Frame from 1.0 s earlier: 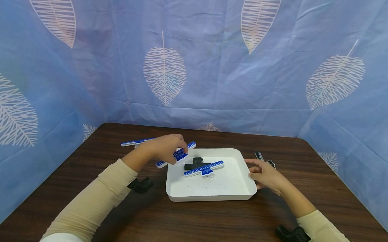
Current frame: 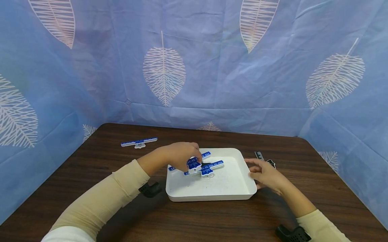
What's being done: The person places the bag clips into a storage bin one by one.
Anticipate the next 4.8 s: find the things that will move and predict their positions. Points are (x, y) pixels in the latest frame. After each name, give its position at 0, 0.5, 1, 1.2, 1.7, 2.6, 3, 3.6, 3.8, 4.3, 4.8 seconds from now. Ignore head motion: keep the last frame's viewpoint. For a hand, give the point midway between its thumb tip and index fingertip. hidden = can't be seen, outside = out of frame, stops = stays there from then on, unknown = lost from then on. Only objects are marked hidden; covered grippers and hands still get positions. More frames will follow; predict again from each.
blue and white bag clip: (192, 162) (197, 164) (200, 164) (200, 166) (197, 169) stops
left hand: (198, 169) (204, 171) (207, 169) (206, 168) (205, 165) (204, 164) (198, 161) (187, 158) (183, 156) (172, 150) (165, 147)

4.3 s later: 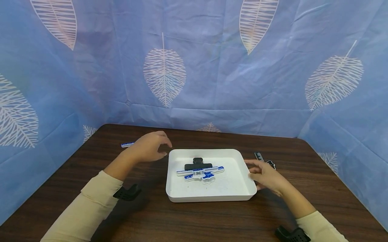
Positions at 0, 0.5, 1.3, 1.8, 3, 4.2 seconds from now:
blue and white bag clip: (131, 145) (131, 145) (131, 145) (131, 145) (141, 142) (144, 144)
left hand: (173, 151) (165, 148) (159, 144) (156, 142) (147, 144) (149, 147)

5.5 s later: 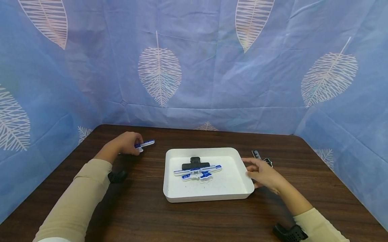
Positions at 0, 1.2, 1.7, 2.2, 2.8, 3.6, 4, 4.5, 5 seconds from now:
blue and white bag clip: (138, 147) (136, 148) (137, 146) (140, 146) (144, 146) (151, 148) (156, 148) (162, 150) (168, 151)
left hand: (145, 149) (143, 150) (144, 150) (148, 149) (152, 149) (160, 151) (164, 152) (171, 154) (177, 155)

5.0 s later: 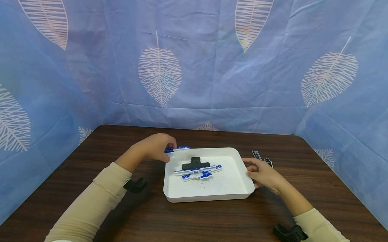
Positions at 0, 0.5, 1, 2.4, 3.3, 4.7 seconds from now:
blue and white bag clip: (168, 150) (174, 152) (180, 153) (202, 159) (205, 159) (208, 159)
left hand: (177, 155) (183, 157) (189, 158) (210, 165) (213, 164) (208, 161)

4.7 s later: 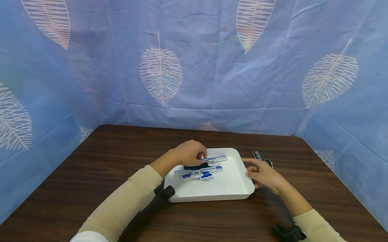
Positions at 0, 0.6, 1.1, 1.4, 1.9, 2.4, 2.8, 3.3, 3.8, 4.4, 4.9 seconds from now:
black bag clip with piano key pattern: (259, 157) (259, 157) (259, 157) (259, 157) (259, 157) (259, 157) (259, 157) (259, 157) (259, 157) (259, 157) (261, 168)
left hand: (209, 161) (197, 155) (185, 155) (180, 157) (172, 159) (168, 160) (168, 162) (170, 163) stops
right hand: (248, 166) (248, 167) (248, 167) (249, 170) (252, 170) (256, 170) (262, 170) (267, 168) (270, 164) (270, 162) (266, 164)

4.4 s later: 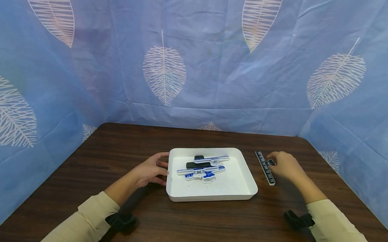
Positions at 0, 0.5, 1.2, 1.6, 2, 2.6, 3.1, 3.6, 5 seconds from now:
black bag clip with piano key pattern: (266, 168) (267, 168) (267, 169) (266, 171) (267, 171) (268, 168) (269, 162) (265, 157) (232, 160)
right hand: (273, 163) (269, 164) (268, 166) (268, 168) (268, 168) (269, 166) (268, 161) (262, 156) (233, 161)

